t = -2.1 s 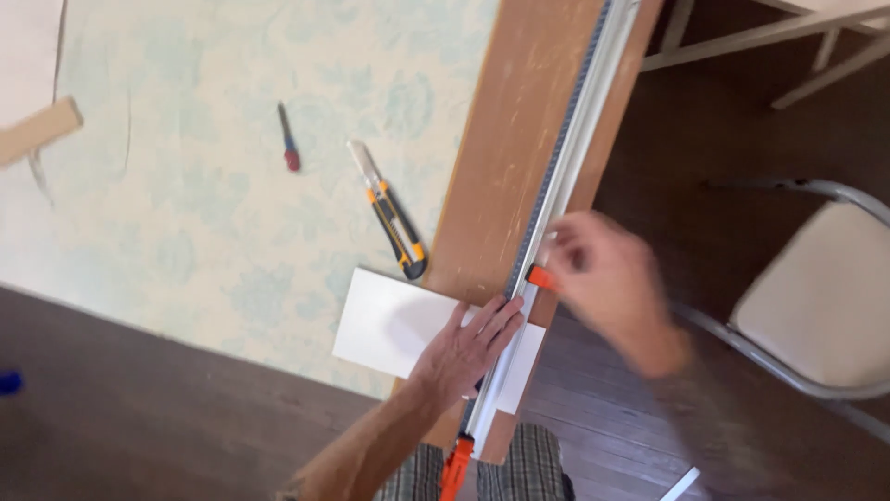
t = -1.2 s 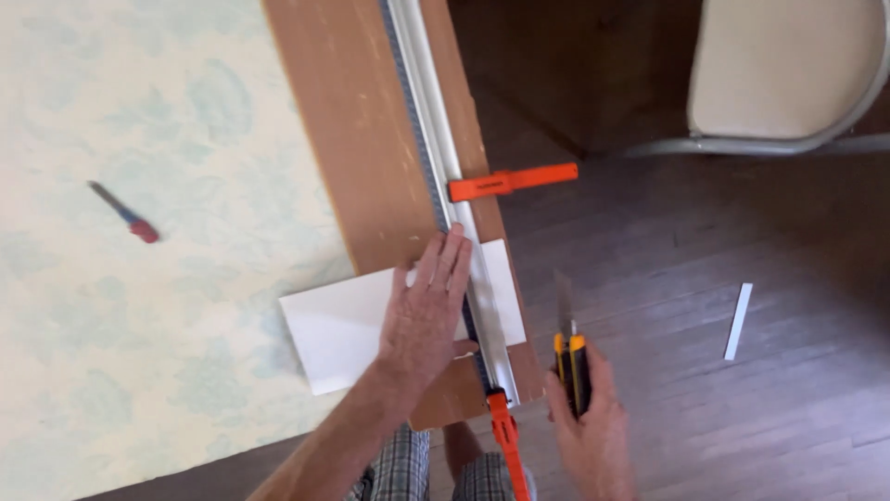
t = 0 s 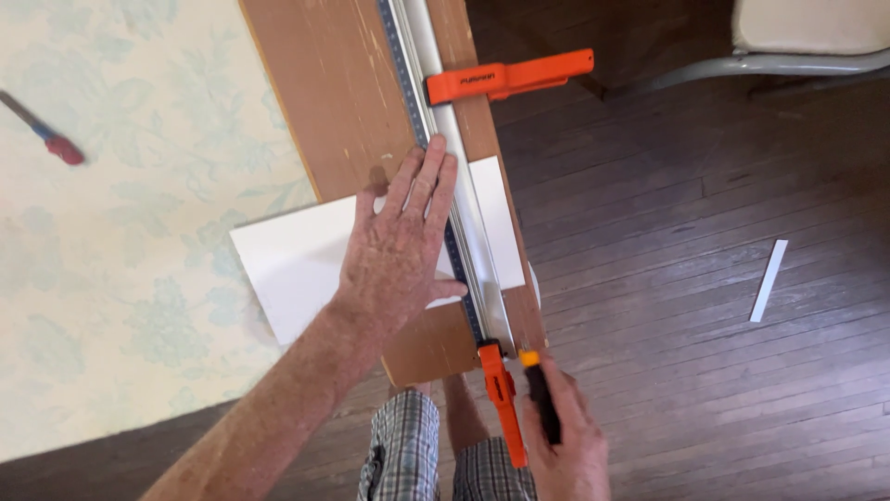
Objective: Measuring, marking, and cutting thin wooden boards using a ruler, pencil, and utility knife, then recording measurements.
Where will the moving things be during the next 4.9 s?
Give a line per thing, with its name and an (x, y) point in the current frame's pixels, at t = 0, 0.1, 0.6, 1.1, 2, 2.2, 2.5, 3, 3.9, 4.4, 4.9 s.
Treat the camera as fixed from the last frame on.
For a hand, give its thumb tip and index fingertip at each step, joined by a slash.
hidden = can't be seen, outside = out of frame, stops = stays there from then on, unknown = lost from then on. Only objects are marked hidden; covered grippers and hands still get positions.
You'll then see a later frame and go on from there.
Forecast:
yellow and black utility knife: (534, 373) (548, 357) (489, 258) (496, 256) (480, 262) (478, 263) (476, 275) (504, 358) (468, 255) (491, 327) (533, 359)
left hand: (463, 294)/(450, 159) (462, 294)/(449, 159) (461, 298)/(445, 161) (441, 277)/(446, 158) (453, 298)/(446, 160) (454, 298)/(446, 159) (453, 283)/(446, 159) (459, 293)/(444, 153) (453, 297)/(446, 156) (457, 290)/(447, 150) (461, 295)/(445, 151)
right hand: (530, 403)/(549, 350) (531, 386)/(554, 326) (492, 295)/(500, 232) (498, 293)/(508, 226) (486, 290)/(491, 224) (486, 289)/(488, 223) (487, 303)/(486, 240) (513, 393)/(517, 330) (479, 285)/(480, 216) (500, 355)/(503, 287) (534, 387)/(543, 320)

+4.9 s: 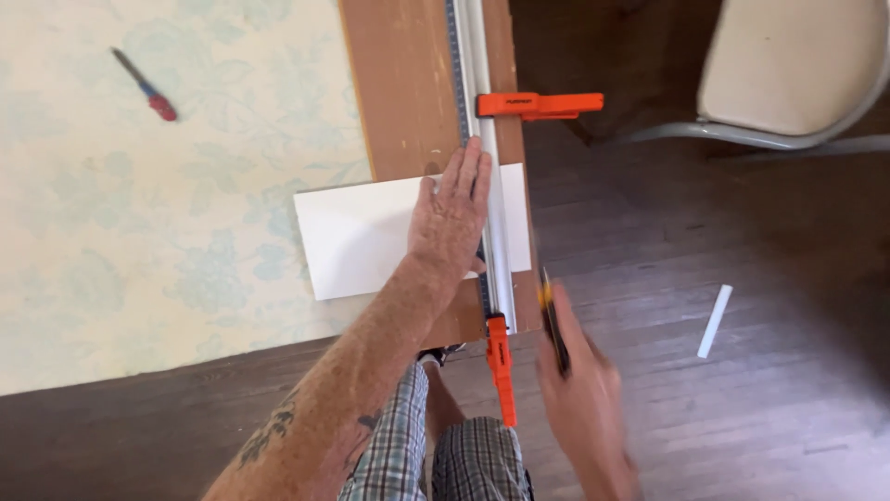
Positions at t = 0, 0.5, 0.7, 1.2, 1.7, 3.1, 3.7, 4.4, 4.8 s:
yellow and black utility knife: (549, 309) (512, 225) (512, 227) (509, 235) (523, 350) (517, 305) (521, 239) (513, 267) (524, 341)
right hand: (542, 341)/(555, 287) (513, 255)/(521, 201) (511, 256)/(520, 200) (510, 272)/(513, 221) (526, 379)/(532, 327) (517, 337)/(522, 284) (517, 269)/(530, 218) (515, 292)/(516, 237) (524, 372)/(532, 314)

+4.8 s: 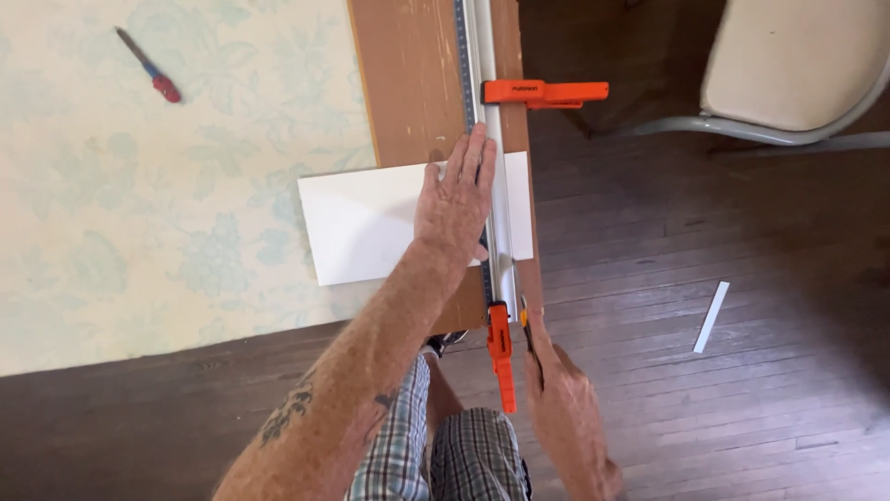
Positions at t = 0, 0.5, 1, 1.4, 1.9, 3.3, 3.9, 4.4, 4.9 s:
yellow and black utility knife: (526, 327) (523, 216) (516, 214) (520, 254) (552, 309) (519, 256) (548, 217) (286, 86) (285, 99)
left hand: (481, 259)/(492, 137) (476, 261)/(494, 141) (474, 257)/(493, 141) (474, 259)/(492, 142) (480, 259)/(492, 139) (472, 256)/(492, 138) (484, 256)/(488, 138) (491, 246)/(498, 174) (466, 234)/(490, 151)
right hand: (526, 358)/(535, 301) (517, 246)/(528, 193) (513, 249)/(519, 193) (517, 290)/(518, 235) (540, 336)/(555, 281) (521, 293)/(521, 237) (516, 267)/(564, 194) (320, 91)/(316, 49) (551, 111)/(557, 106)

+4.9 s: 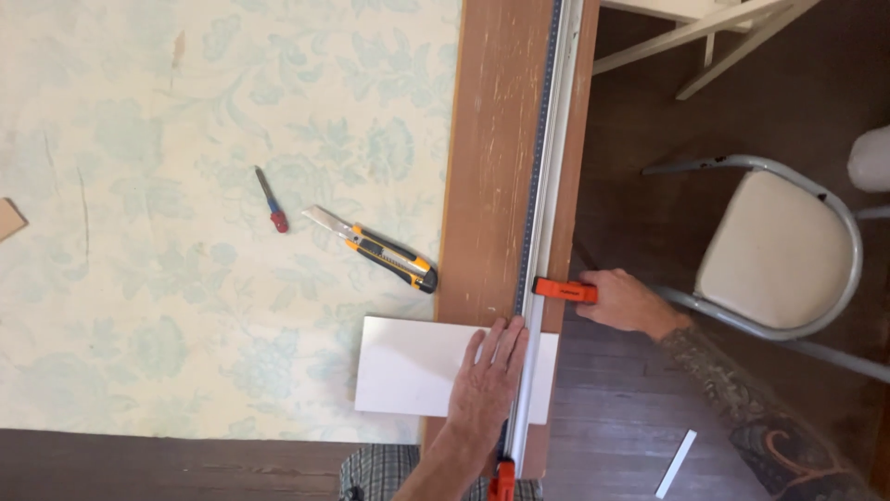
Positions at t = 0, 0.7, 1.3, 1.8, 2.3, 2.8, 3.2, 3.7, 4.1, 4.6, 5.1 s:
orange spring clamp: (581, 292) (386, 159) (337, 124) stops
orange spring clamp: (503, 483) (503, 483) (500, 500) (492, 496) (528, 500) outside (284, 366) (250, 318) stops
long aluminium ruler: (544, 202) (544, 202) (544, 202) (533, 225) (538, 227) (575, 202) (157, 221) (141, 246) stops
thin white rectangular board: (455, 370) (455, 370) (455, 370) (455, 370) (455, 370) (455, 370) (455, 370) (467, 378) (477, 361) (492, 341) (491, 342)
left hand: (489, 389)/(528, 333) (512, 369)/(527, 335) (540, 380)/(530, 328) (540, 373)/(521, 325) (531, 362)/(511, 316) (523, 334)/(511, 324) (173, 365)/(170, 373) (327, 393)/(317, 362) (447, 378)/(417, 328) (547, 364)/(559, 313) (546, 369)/(556, 311)
right hand: (583, 310)/(588, 305) (386, 201)/(404, 107) outside/(486, 487) (471, 500)/outside unknown

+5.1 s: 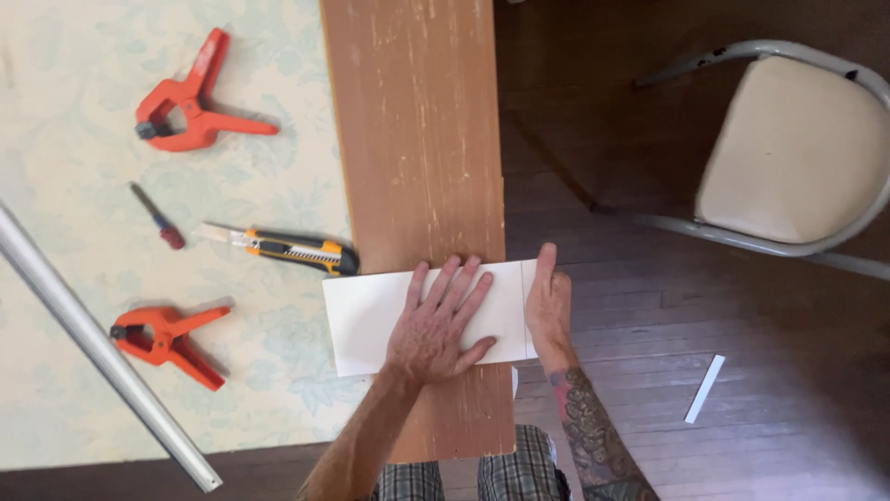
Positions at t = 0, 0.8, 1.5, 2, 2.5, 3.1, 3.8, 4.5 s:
yellow and black utility knife: (281, 248) (281, 248) (261, 242) (557, 346) (531, 326) (527, 327) (576, 422) (532, 323)
left hand: (493, 340)/(493, 276) (494, 340)/(494, 277) (491, 332)/(487, 272) (486, 337)/(517, 293) (502, 340)/(510, 281) stops
right hand: (552, 249)/(517, 293) (518, 300)/(528, 291) (257, 250)/(245, 232) (539, 364)/(575, 320) (520, 349)/(538, 305) (523, 351)/(528, 304) (565, 449)/(586, 400) (525, 342)/(536, 298)

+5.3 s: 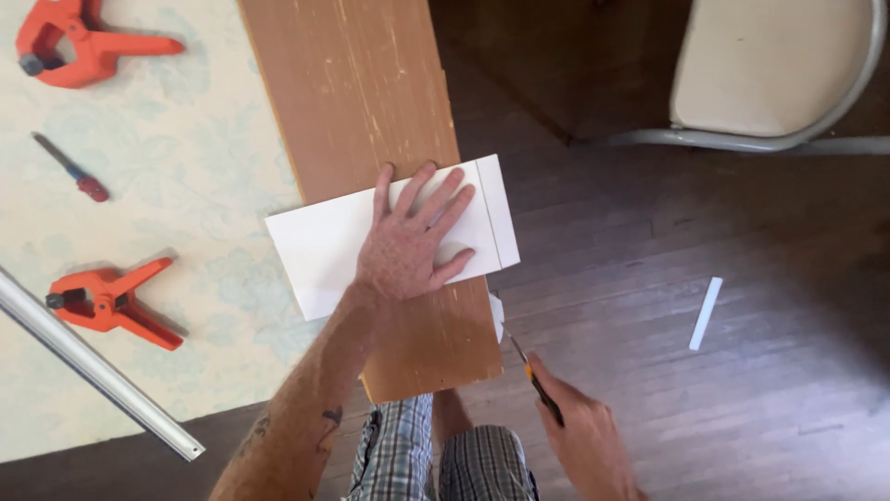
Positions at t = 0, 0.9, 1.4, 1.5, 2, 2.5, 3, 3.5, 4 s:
yellow and black utility knife: (537, 381) (498, 241) (566, 356) (530, 301) (478, 241) (461, 226) (459, 230) (462, 243) (481, 313)
thin white rectangular board: (394, 237) (392, 239) (396, 238) (392, 240) (367, 242) stops
left hand: (473, 251)/(469, 191) (471, 250)/(474, 190) (475, 255)/(472, 193) (473, 255)/(470, 194) (447, 260)/(448, 198) (442, 248)/(439, 186) (437, 265)/(437, 182) (436, 270)/(437, 183) (445, 272)/(434, 178)
right hand: (543, 406)/(530, 355) (499, 268)/(497, 216) (561, 383)/(574, 334) (525, 324)/(538, 279) (472, 262)/(480, 213) (458, 249)/(460, 195) (470, 253)/(458, 191) (471, 269)/(462, 213) (508, 357)/(482, 288)

